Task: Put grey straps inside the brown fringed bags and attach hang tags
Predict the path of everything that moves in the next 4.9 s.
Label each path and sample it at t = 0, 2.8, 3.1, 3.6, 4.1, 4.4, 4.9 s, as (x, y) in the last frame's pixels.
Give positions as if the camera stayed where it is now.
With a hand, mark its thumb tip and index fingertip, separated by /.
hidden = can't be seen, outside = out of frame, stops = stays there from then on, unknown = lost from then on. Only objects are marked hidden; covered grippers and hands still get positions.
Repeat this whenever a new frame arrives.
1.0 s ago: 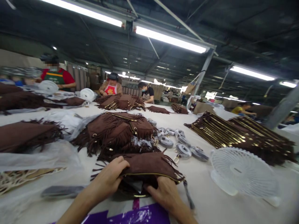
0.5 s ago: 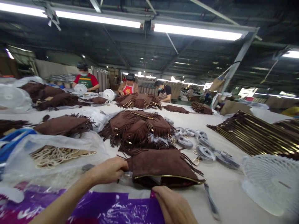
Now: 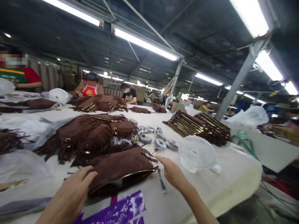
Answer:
brown fringed bag: (121, 169) (111, 181) stops
brown paper hang tag: hidden outside (43, 172) (90, 158) (108, 155) (113, 162) (82, 185)
left hand: (85, 188)/(99, 178) outside (36, 170)/(44, 165) (62, 199)/(72, 187) (81, 190)/(79, 196) (79, 183)/(80, 185) (79, 166)/(83, 165)

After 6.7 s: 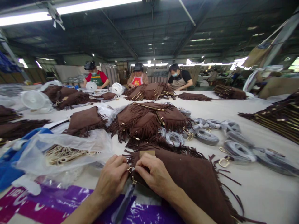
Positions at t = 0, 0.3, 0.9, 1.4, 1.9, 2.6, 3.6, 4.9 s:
brown fringed bag: (187, 180) (184, 177) (171, 171) (171, 169) (170, 167) (171, 168) (173, 170) (180, 170)
brown paper hang tag: (147, 154) (145, 154) (141, 156) (137, 157) (138, 158) (138, 161) hidden (140, 165)
left hand: (127, 167)/(129, 174) (126, 166)/(131, 171) (122, 168)/(129, 169) (127, 175)/(131, 177) (129, 179)/(133, 175) (130, 182)/(134, 182) (134, 168)/(134, 171) (127, 160)/(126, 164)
right hand: (138, 167)/(138, 174) (137, 166)/(136, 170) (131, 165)/(128, 166) (137, 171)/(137, 176) (135, 173)/(136, 180) (134, 184)/(139, 183) (134, 163)/(134, 170) (146, 167)/(138, 167)

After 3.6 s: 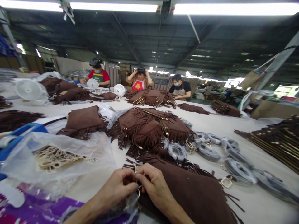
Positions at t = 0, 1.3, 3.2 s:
brown fringed bag: (187, 192) (191, 191) (193, 192)
brown paper hang tag: hidden (143, 179) (115, 150)
left hand: (138, 182)/(137, 185) (132, 173)/(130, 176) (118, 155)/(115, 152)
right hand: (137, 175)/(138, 184) (150, 181)/(141, 180) (150, 172)/(146, 175)

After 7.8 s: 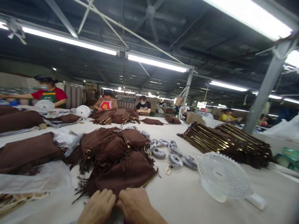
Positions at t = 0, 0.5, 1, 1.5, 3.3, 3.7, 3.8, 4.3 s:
coiled grey strap: (175, 161) (173, 161) (165, 173) (155, 187) stops
left hand: (108, 199)/(113, 204) (85, 202)/(103, 187) (93, 209)/(107, 193) outside unknown
right hand: (118, 203)/(120, 204) (176, 171)/(167, 167) (157, 156)/(154, 155) (96, 223)/outside unknown

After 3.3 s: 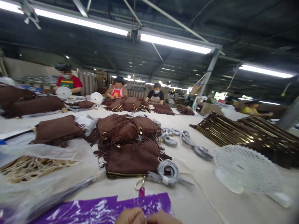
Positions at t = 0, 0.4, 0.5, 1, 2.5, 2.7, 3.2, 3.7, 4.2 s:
brown fringed bag: (133, 159) (133, 159) (133, 159) (133, 159) (137, 155) (139, 156) (139, 154) stops
coiled grey strap: (167, 172) (167, 172) (167, 172) (168, 171) (171, 169) (168, 174) (165, 171) (164, 172) (160, 172)

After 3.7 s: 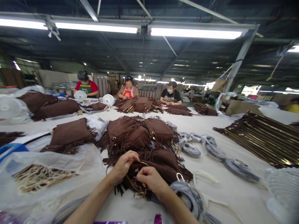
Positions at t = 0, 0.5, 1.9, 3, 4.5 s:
coiled grey strap: (187, 198) (179, 196) (188, 195) (173, 196) (173, 196)
left hand: (134, 160)/(139, 162) (132, 160)/(137, 161) (136, 170)/(144, 168) (145, 172)/(143, 180) (141, 171)/(139, 174)
right hand: (137, 177)/(140, 180) (132, 176)/(135, 178) (138, 169)/(142, 174) (159, 148)/(153, 152) (140, 166)/(140, 169)

